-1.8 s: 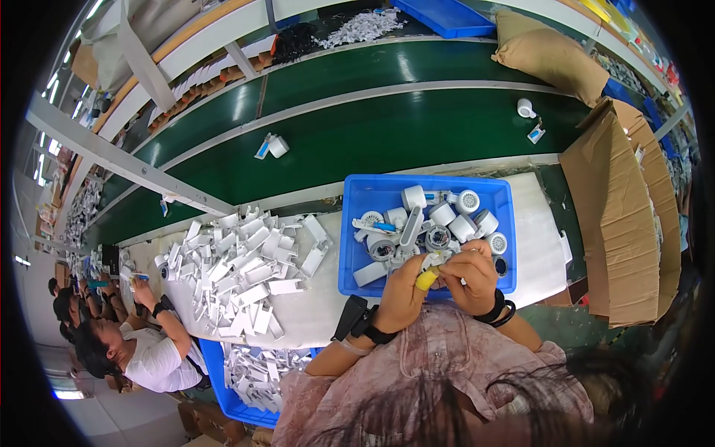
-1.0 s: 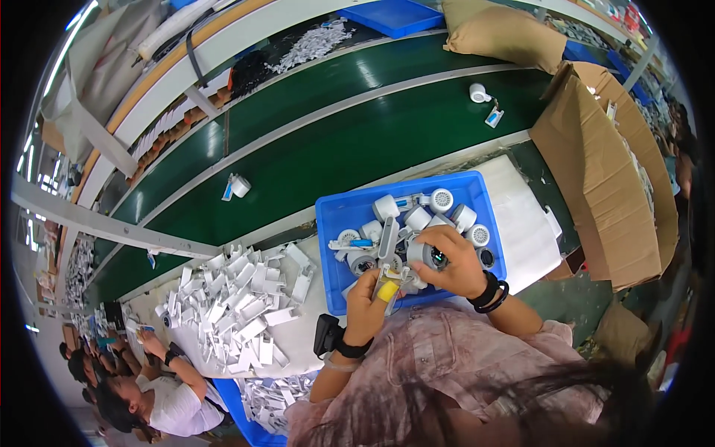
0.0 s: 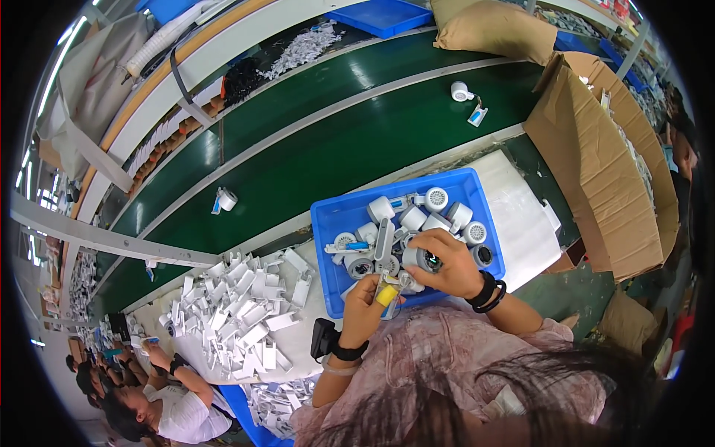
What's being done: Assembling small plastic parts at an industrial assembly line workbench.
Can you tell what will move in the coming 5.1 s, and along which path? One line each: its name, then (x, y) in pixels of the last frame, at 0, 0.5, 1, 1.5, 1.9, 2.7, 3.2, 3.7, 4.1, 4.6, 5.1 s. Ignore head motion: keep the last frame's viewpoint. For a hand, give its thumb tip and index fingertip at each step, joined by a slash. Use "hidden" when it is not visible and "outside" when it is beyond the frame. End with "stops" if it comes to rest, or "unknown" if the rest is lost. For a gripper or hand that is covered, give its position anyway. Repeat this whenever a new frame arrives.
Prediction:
white mini fan assembly with blue battery: (407, 269) (405, 263) (334, 180) (241, 201) stops
white mini fan assembly with blue battery: (468, 102) (468, 102) (468, 102) (468, 102) (434, 73) (397, 286) (398, 297) (385, 307) (374, 323) (363, 344) (359, 342)
left hand: (392, 290)/(393, 282) (389, 279)/(392, 273) (316, 185)/(323, 186) (295, 185)/(292, 187) (295, 204)/(296, 196) (415, 301)/(417, 275) (409, 300)/(400, 267) (404, 291)/(387, 263) (384, 279)/(392, 265) (391, 283)/(395, 263) (399, 288)/(400, 268)

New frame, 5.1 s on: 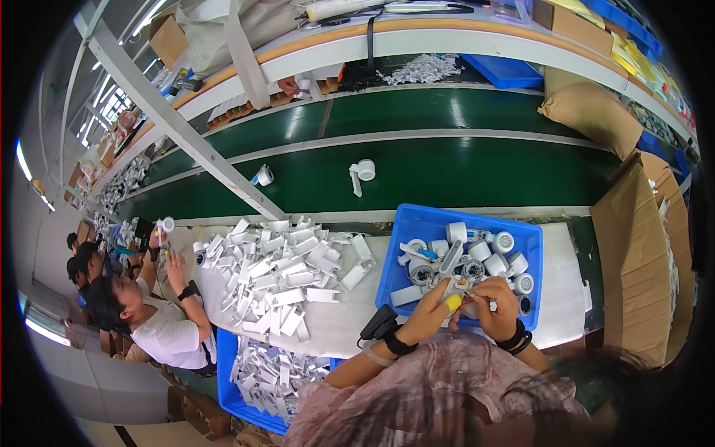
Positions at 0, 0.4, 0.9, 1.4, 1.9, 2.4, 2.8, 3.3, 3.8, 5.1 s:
white mini fan assembly with blue battery: (461, 299) (469, 294) (462, 294) (477, 291) (480, 280) (481, 268) (477, 275) (477, 288) (469, 304) hidden
white mini fan assembly with blue battery: hidden hidden hidden (399, 99) (399, 99) (390, 98) (415, 110) (440, 158) (448, 215) (470, 320)
left hand: (456, 299)/(462, 283) (460, 300)/(469, 285) (456, 291)/(465, 287) (424, 264)/(432, 256) (384, 147)/(366, 136) (362, 116)/(367, 116) (382, 146)/(392, 145) (412, 207)/(425, 203) (419, 229)/(438, 236) (449, 289)/(463, 298)
right hand: (475, 297)/(478, 293) (483, 288)/(487, 284) (476, 291)/(479, 286) (487, 283)/(490, 279) (491, 270)/(494, 267) (492, 264)/(494, 261) (489, 270)/(492, 267) (489, 284)/(491, 280) (476, 298)/(479, 294) (481, 296)/(477, 292)

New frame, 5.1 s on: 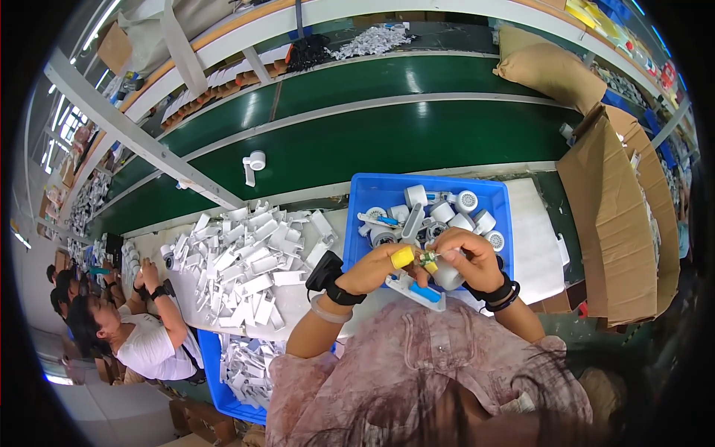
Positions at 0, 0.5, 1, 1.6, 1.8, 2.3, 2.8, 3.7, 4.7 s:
white mini fan assembly with blue battery: (430, 279) (426, 285) (425, 282) (426, 280) (426, 278) (426, 277) (426, 276) (422, 279) (411, 269)
left hand: (411, 252)/(427, 260) (401, 250)/(426, 259) (402, 271)/(415, 250) (402, 277)/(421, 257) (399, 271)/(416, 255) (393, 266)/(411, 252) (403, 271)/(409, 248) (396, 264)/(401, 243) (399, 266)/(410, 251)
right hand: (447, 256)/(441, 252) (457, 255)/(452, 256) (465, 250)/(455, 255) (461, 254)/(453, 257) (459, 253)/(452, 258) (454, 257)/(447, 262) (439, 269)/(431, 272) (447, 258)/(426, 285) (434, 276)/(433, 265)

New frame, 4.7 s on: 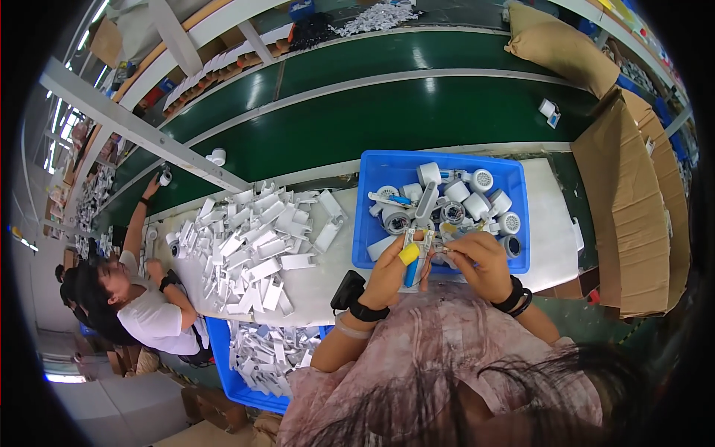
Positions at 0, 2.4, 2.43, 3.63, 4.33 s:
white mini fan assembly with blue battery: (430, 255) (450, 248) stops
left hand: (414, 250)/(425, 233) (439, 268)/(447, 240) (441, 268)/(446, 239) (443, 264)/(448, 241) (446, 266)/(451, 246)

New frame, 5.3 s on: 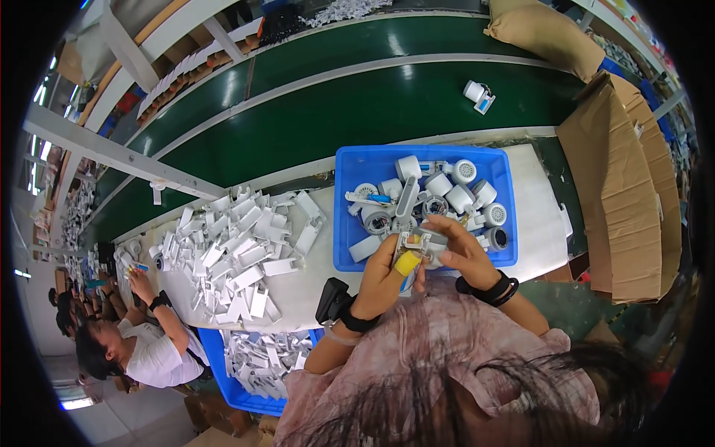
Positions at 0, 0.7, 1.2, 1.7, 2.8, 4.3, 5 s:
white mini fan assembly with blue battery: (422, 246) (423, 248) (424, 248) (424, 250) (349, 183) (278, 131) (278, 131)
white mini fan assembly with blue battery: (479, 96) (479, 96) (479, 96) (479, 96) (479, 96) (398, 60) (414, 233)
left hand: (412, 255)/(419, 240) (402, 252)/(408, 246) (401, 254)/(406, 248) (402, 256)/(409, 253) (334, 164)/(348, 170) (373, 164)/(350, 122) (423, 246)/(408, 209)
right hand: (441, 258)/(432, 219) (430, 270)/(448, 215) (432, 271)/(453, 217) (434, 270)/(452, 217) (449, 224)/(446, 198) (429, 119)/(428, 122) (439, 233)/(430, 238)

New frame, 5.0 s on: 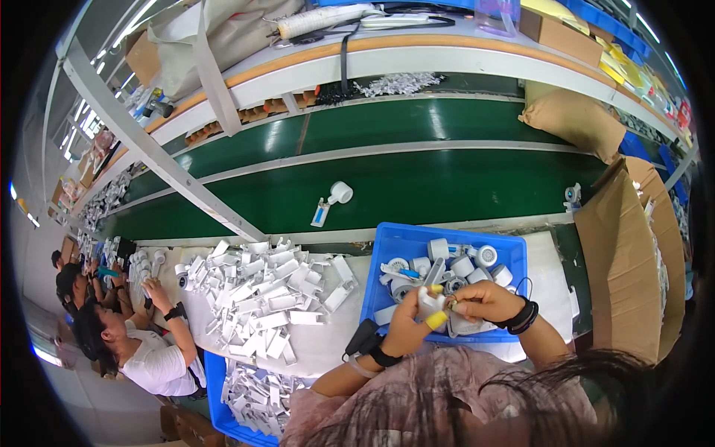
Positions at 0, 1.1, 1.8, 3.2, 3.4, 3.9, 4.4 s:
white mini fan assembly with blue battery: (445, 307) (447, 311) (451, 313) (452, 311) (452, 312) (447, 306) (452, 291)
left hand: (442, 318)/(435, 286) (442, 322)/(445, 291) (441, 331)/(446, 298) (450, 326)/(450, 304) (447, 324)/(450, 303) (441, 315)/(449, 304) (428, 308)/(427, 299)
right hand: (458, 309)/(450, 312) (461, 315)/(461, 311) (457, 316)/(458, 313) (458, 320)/(459, 316) (458, 321)/(459, 317) (467, 297)/(461, 280) (458, 311)/(472, 267)

